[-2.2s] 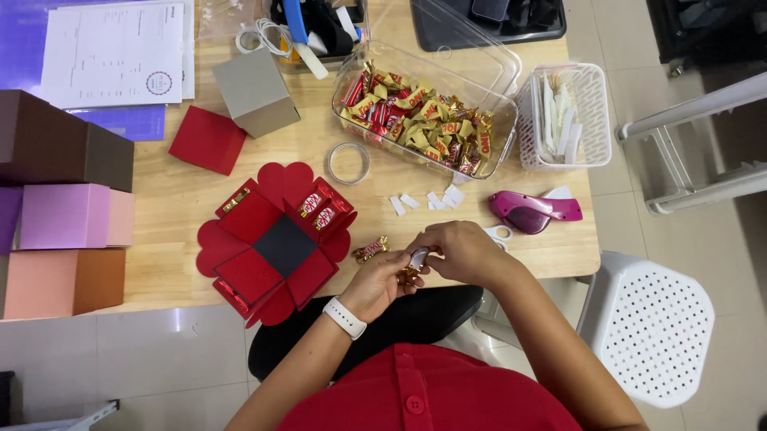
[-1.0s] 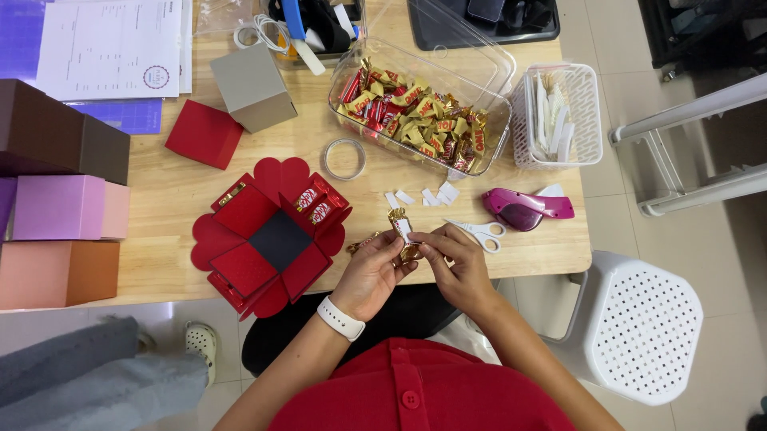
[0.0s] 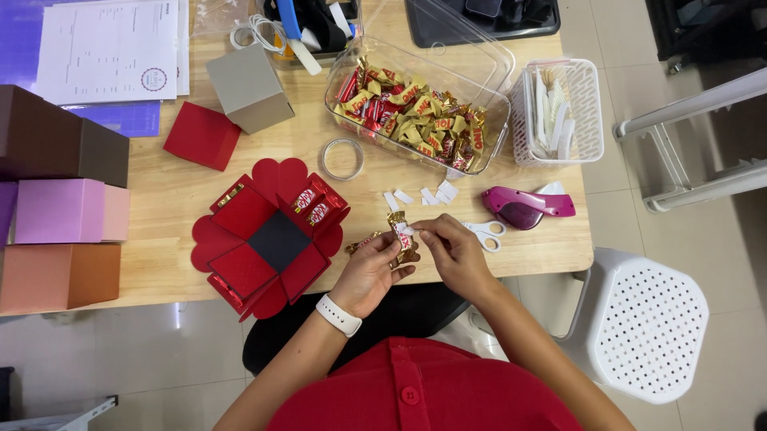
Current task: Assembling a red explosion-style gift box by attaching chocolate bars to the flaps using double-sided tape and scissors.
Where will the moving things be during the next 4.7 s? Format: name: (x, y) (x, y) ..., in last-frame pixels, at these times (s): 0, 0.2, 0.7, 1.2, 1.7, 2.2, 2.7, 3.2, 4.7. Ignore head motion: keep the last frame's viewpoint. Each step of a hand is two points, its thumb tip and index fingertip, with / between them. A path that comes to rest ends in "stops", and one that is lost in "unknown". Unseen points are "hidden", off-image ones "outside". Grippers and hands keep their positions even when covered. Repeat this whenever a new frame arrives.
gold mini Twix bar: (403, 235) (398, 238) (376, 240) (380, 257) (338, 290) (313, 308) (331, 310) (364, 273) (273, 264)
small white tape backing piece: (406, 229) (413, 213) (421, 214) stops
left hand: (400, 242)/(404, 236) (400, 247)/(403, 238) (375, 253)/(373, 225) (390, 265)/(382, 241) (362, 294)/(350, 276) (338, 293)/(334, 279) (302, 311)/(291, 303) (314, 302)/(312, 288) (307, 285)/(294, 256)
right hand: (423, 231)/(412, 225) (430, 210)/(419, 203) (433, 227)/(425, 216) (405, 250)/(407, 247) (378, 274)/(381, 257) (342, 293)/(346, 290) (361, 279)/(365, 279) (388, 254)/(391, 258) (304, 270)/(315, 258)

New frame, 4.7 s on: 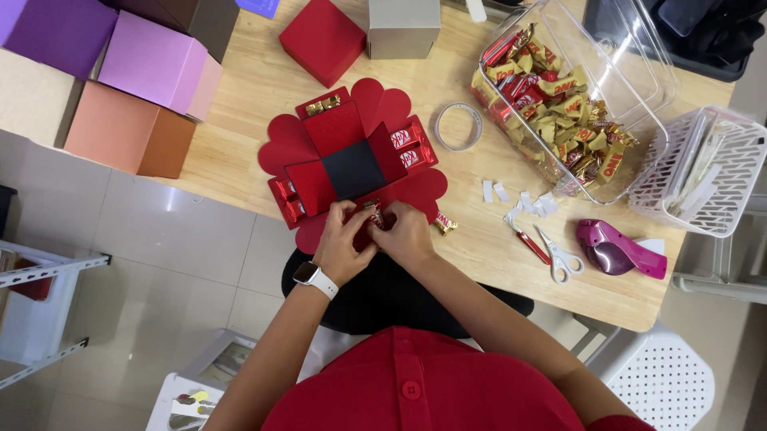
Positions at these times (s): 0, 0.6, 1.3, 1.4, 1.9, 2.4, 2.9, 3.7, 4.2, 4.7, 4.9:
red explosion gift box: (352, 170) (354, 170) (354, 170) (354, 170) (367, 180) stops
gold mini Twix bar: (375, 215) (370, 218) (369, 220) (371, 218) (494, 238) (503, 252) stops
gold mini Twix bar: (445, 223) (445, 223) (445, 223) (445, 223) (456, 230) (466, 237) (471, 228) (473, 245) (452, 246) (445, 261) (442, 260)
left hand: (374, 242)/(375, 209) (366, 246)/(359, 199) (368, 243)/(363, 210) (372, 247)/(361, 209) (453, 227)/(465, 218) (456, 237)/(465, 232) (444, 230)/(465, 218) (458, 251)/(466, 237) (447, 252)/(443, 249) (443, 259)/(438, 251) (428, 250)/(425, 245)
right hand: (371, 224)/(384, 215) (367, 227)/(381, 220) (365, 227)/(379, 220) (368, 227)/(381, 218) (484, 246)/(499, 246) (496, 259)/(507, 258) (452, 228)/(462, 210) (461, 246)/(462, 237) (444, 264)/(454, 247) (442, 271)/(452, 263) (439, 266)/(449, 257)

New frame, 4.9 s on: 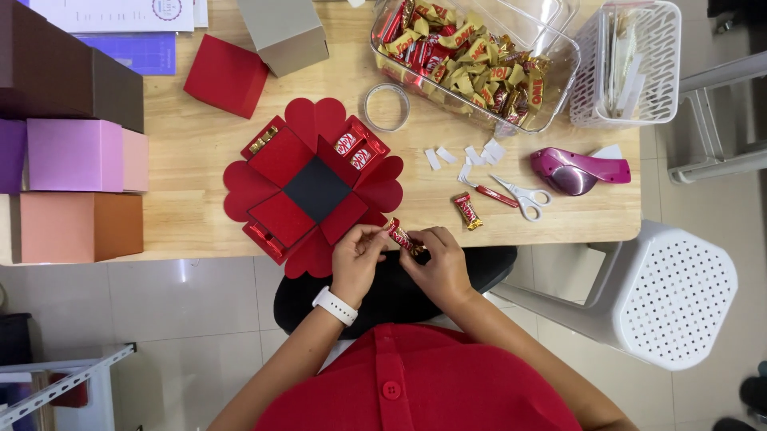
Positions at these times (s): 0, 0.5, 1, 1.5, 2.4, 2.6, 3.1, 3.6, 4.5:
gold mini Twix bar: (466, 211) (466, 211) (466, 210) (465, 209) (473, 206) (494, 193) (392, 217) (362, 215) (358, 216)
gold mini Twix bar: (404, 238) (387, 243) (350, 237) (348, 234) (350, 232) (350, 232) (354, 233) (351, 233) (348, 231)
left hand: (387, 234)/(384, 230) (371, 232)/(369, 233) (335, 227)/(337, 231) (340, 222)/(341, 221) (338, 221)/(340, 221) (339, 221)/(341, 221) (343, 221)/(345, 220) (342, 223)/(346, 224) (337, 223)/(338, 224)
right hand: (404, 245)/(408, 233) (386, 253)/(391, 241) (462, 222)/(476, 212) (460, 219)/(475, 205) (466, 218)/(476, 209) (488, 203)/(499, 195) (388, 230)/(399, 214) (358, 225)/(369, 211) (357, 226)/(364, 212)

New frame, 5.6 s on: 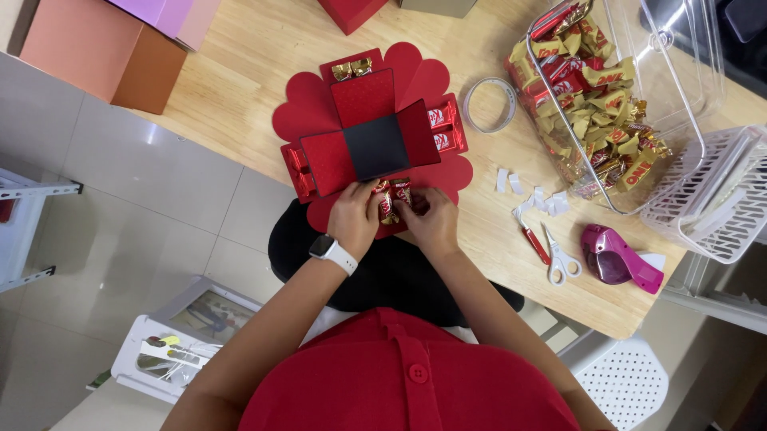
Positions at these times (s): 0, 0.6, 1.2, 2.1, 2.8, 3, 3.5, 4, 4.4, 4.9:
gold mini Twix bar: (403, 194) (405, 204) (412, 215) (425, 233) stops
gold mini Twix bar: (385, 204) (387, 206) (401, 214) (405, 243) stops
left hand: (382, 192)/(380, 180) (399, 214)/(395, 195) (397, 216)/(397, 195) (412, 266)/(425, 235) (316, 198)/(299, 189) (320, 196)/(307, 181) (325, 176)/(297, 164) (322, 170)/(293, 156) (328, 166)/(311, 157) (314, 174)/(307, 152)
right hand: (396, 201)/(411, 193) (406, 191)/(414, 184) (407, 193)/(419, 178) (484, 199)/(482, 191) (466, 137)/(463, 129) (469, 134)/(464, 129) (477, 129)/(471, 128) (438, 138)/(459, 119) (424, 141)/(460, 117) (420, 141)/(460, 115)

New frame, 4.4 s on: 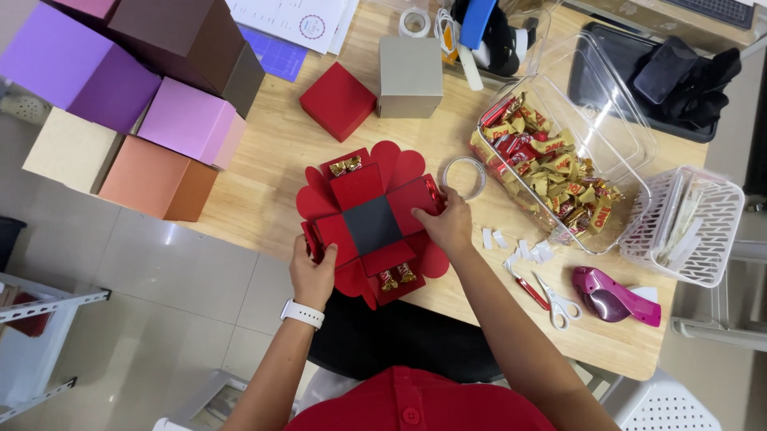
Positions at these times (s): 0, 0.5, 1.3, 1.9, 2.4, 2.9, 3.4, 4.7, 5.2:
red explosion gift box: (372, 225) (368, 225) (377, 245) (384, 242) (387, 249) (389, 245) (390, 253) stops
left hand: (333, 245)/(319, 239) (322, 252)/(315, 235) (344, 243)/(331, 236) (365, 229)/(340, 206) (368, 230)/(352, 215) (360, 230)/(346, 215) (359, 235)/(346, 220) (370, 234)/(372, 197) (361, 235)/(360, 215)
right hand: (413, 213)/(440, 189) (409, 214)/(440, 188) (416, 225)/(416, 203) (401, 226)/(402, 202) (397, 226)/(396, 196) (428, 221)/(424, 219) (418, 285)/(423, 235) (430, 235)/(457, 214) (421, 218)/(423, 215)

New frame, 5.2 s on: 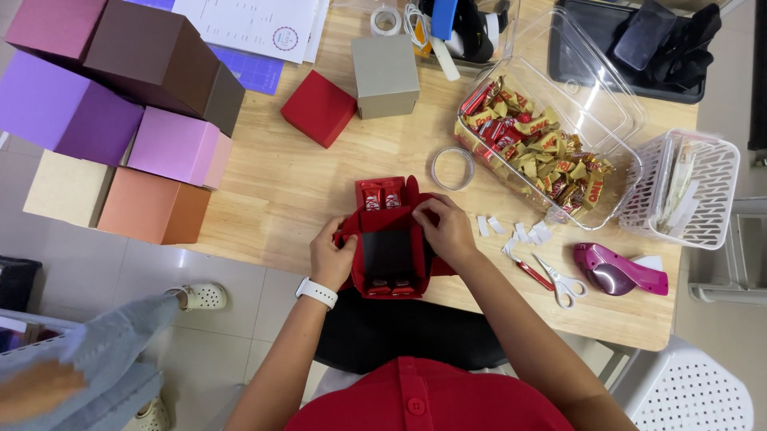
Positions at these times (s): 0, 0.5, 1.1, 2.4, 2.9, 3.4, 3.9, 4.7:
red explosion gift box: (387, 250) (387, 250) (389, 261) (400, 269) (399, 265) (392, 256) (402, 251) (402, 233)
left hand: (357, 237)/(354, 217) (342, 234)/(345, 225) (360, 247)/(352, 242) (386, 229)/(380, 196) (387, 233)/(369, 205) (371, 253)/(351, 229) (366, 298)/(364, 225) (364, 265)/(372, 223)
right hand: (415, 213)/(416, 210) (404, 215)/(405, 210) (399, 219)/(401, 192) (408, 212)/(412, 178) (465, 330)/(469, 321) (416, 322)/(439, 241) (429, 294)/(441, 208) (433, 266)/(438, 200)

